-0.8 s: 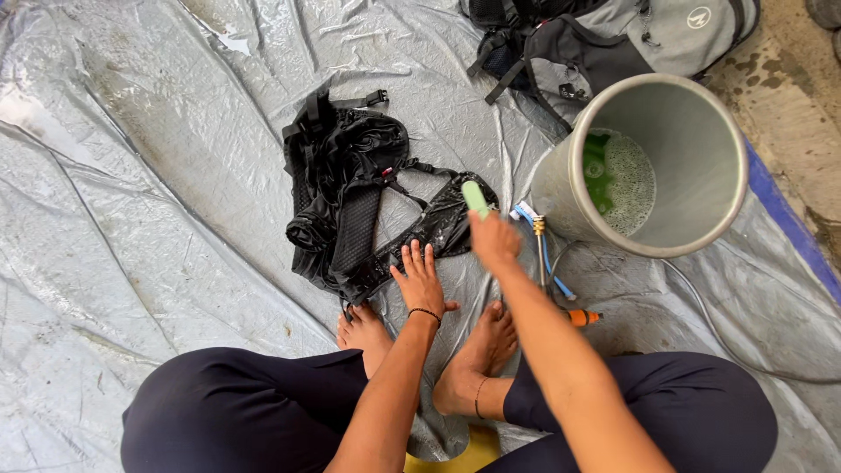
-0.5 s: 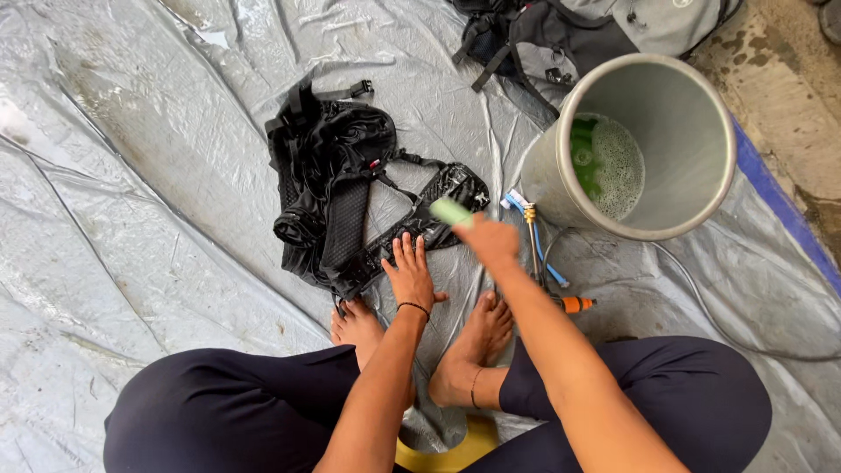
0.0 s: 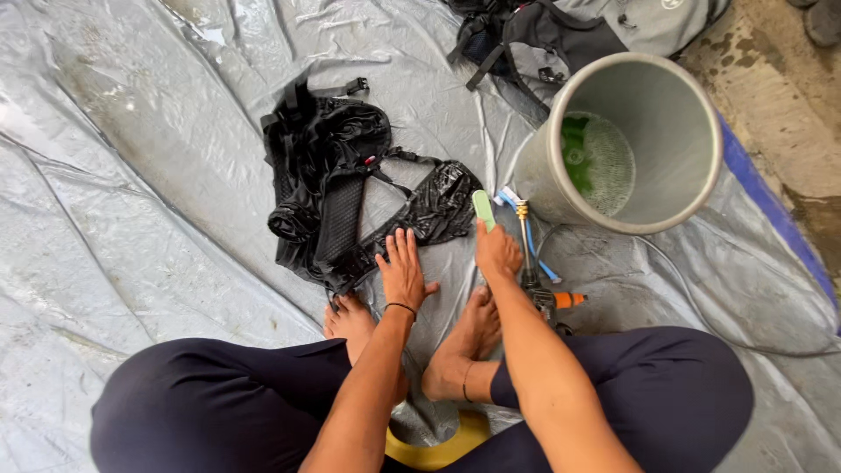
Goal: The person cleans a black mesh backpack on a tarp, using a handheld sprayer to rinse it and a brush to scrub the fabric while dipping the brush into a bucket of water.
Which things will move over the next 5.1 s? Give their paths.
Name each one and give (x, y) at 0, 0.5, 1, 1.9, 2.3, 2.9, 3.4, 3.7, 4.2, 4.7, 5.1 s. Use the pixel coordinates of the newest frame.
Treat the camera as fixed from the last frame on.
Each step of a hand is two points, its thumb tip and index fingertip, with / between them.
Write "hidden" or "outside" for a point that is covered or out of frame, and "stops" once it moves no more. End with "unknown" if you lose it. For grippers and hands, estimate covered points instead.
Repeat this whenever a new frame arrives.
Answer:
light green scrub brush: (484, 209) (477, 221) (453, 215) (438, 231) (470, 209) (421, 237) (440, 202) (406, 235) (507, 112) (564, 130) (611, 144)
left hand: (440, 292)/(413, 237) (429, 284)/(406, 239) (422, 287)/(403, 236) (425, 293)/(402, 237) (425, 300)/(401, 241) (431, 302)/(401, 244) (434, 303)/(403, 243) (431, 296)/(403, 242) (432, 294)/(404, 243) (441, 303)/(404, 243) (433, 294)/(405, 242)
right hand: (463, 235)/(482, 248) (461, 241)/(473, 257) (444, 234)/(457, 250) (431, 248)/(449, 259) (460, 227)/(476, 246) (424, 250)/(451, 249) (435, 220)/(466, 216) (410, 246)/(438, 234) (517, 146)/(550, 124) (579, 186)/(594, 186) (634, 151)/(649, 167)

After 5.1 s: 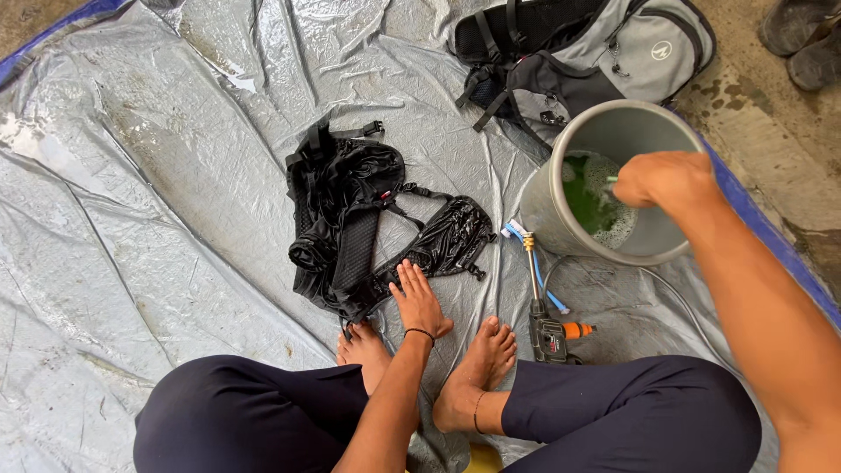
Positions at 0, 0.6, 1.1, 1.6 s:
light green scrub brush: (611, 181) (418, 259) (404, 269) (430, 234)
left hand: (443, 322)/(417, 271) (440, 316)/(388, 282) stops
right hand: (633, 187)/(649, 202) (423, 280)/(441, 279) (413, 285)/(430, 267) (426, 256)/(449, 251)

